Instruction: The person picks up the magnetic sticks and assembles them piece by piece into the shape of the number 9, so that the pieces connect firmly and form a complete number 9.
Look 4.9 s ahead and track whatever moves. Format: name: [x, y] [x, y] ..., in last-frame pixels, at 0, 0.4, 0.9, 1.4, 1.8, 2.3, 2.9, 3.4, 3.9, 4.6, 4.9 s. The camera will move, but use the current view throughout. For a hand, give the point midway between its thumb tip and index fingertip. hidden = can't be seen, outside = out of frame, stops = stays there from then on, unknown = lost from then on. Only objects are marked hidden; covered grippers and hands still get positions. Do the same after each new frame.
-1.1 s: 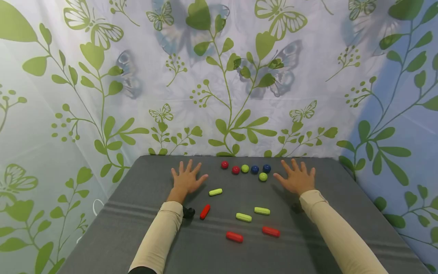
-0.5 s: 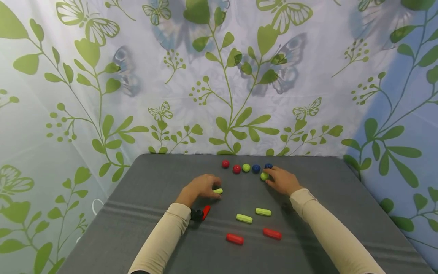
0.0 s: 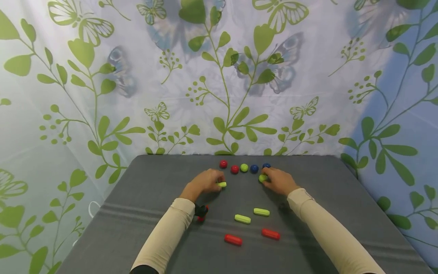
lime green magnetic stick: [221, 184] [235, 181] [241, 182] stops
lime green magnetic ball: [263, 178] [260, 180] [256, 181] [255, 182] [256, 182] [257, 181] [257, 181] [256, 182] [254, 182] stops
red magnetic ball: [223, 164] [223, 164] [223, 164] [223, 164] [223, 164] [224, 164] [223, 166] [228, 176] [230, 179] stops
left hand: [225, 187] [239, 183] [245, 184] [250, 185] [238, 173] [227, 165] [227, 168] [233, 178] [234, 181] stops
right hand: [266, 180] [264, 183] [258, 184] [258, 185] [259, 185] [260, 185] [260, 185] [259, 185] [257, 184] stops

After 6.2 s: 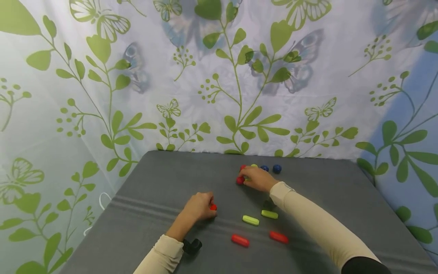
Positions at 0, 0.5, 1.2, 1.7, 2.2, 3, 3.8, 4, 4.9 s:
red magnetic stick: [213, 208] [234, 197] [242, 191] stops
left hand: [216, 210] [238, 197] [245, 190] [245, 190] [245, 190] [239, 189] [242, 167] [248, 165] [243, 168]

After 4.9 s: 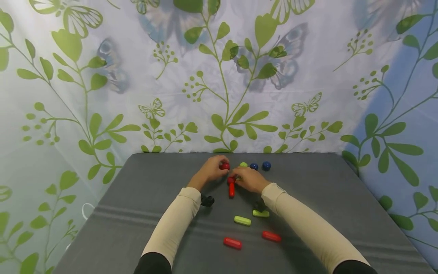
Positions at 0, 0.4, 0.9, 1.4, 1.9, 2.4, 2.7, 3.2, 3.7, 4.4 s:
red magnetic ball: [225, 166] [224, 177] [226, 196] [229, 197] [231, 198] [231, 198] [232, 199] stops
lime green magnetic stick: [261, 213] [261, 213] [261, 213] [261, 213] [261, 213] [261, 213] [261, 213] [261, 213] [261, 213] [247, 202]
left hand: [232, 168] [230, 179] [231, 199] [233, 200] [235, 200] [235, 201] [235, 200] [239, 202] stops
right hand: [236, 181] [236, 182] [237, 181] [237, 181] [237, 181] [236, 181] [238, 181] [259, 206] [265, 218] [251, 205]

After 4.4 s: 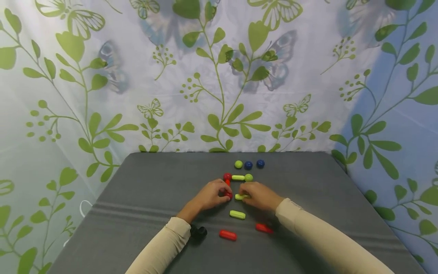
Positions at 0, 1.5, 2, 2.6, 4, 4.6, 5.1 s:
red magnetic stick: [265, 228] [265, 228] [265, 228] [265, 228] [263, 214] [257, 183] [254, 181]
left hand: [234, 197] [234, 197] [234, 197] [234, 196] [246, 179] stops
right hand: [245, 200] [242, 198] [242, 198] [258, 209] [267, 217] [260, 187] [257, 185]

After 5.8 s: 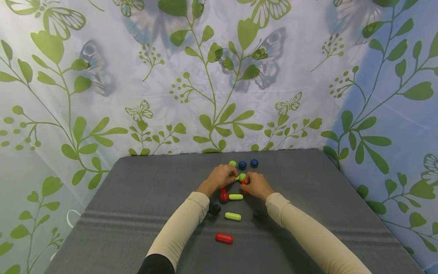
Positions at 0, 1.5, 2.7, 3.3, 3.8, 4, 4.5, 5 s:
dark blue magnetic ball: [254, 163] [255, 168] [247, 198] [245, 198] stops
left hand: [239, 179] [237, 200] stops
right hand: [247, 186] [257, 169] [249, 200] [248, 200] [250, 187] [248, 188] stops

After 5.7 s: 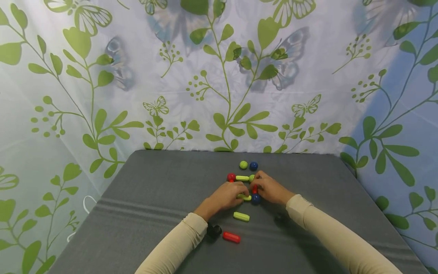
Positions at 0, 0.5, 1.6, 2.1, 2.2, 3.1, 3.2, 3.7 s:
left hand: [249, 199] [249, 199] [247, 199] [248, 197] [248, 197] [242, 192] stops
right hand: [257, 191] [258, 180] [256, 168] [253, 175] [253, 177] [244, 207] [245, 218] [244, 221]

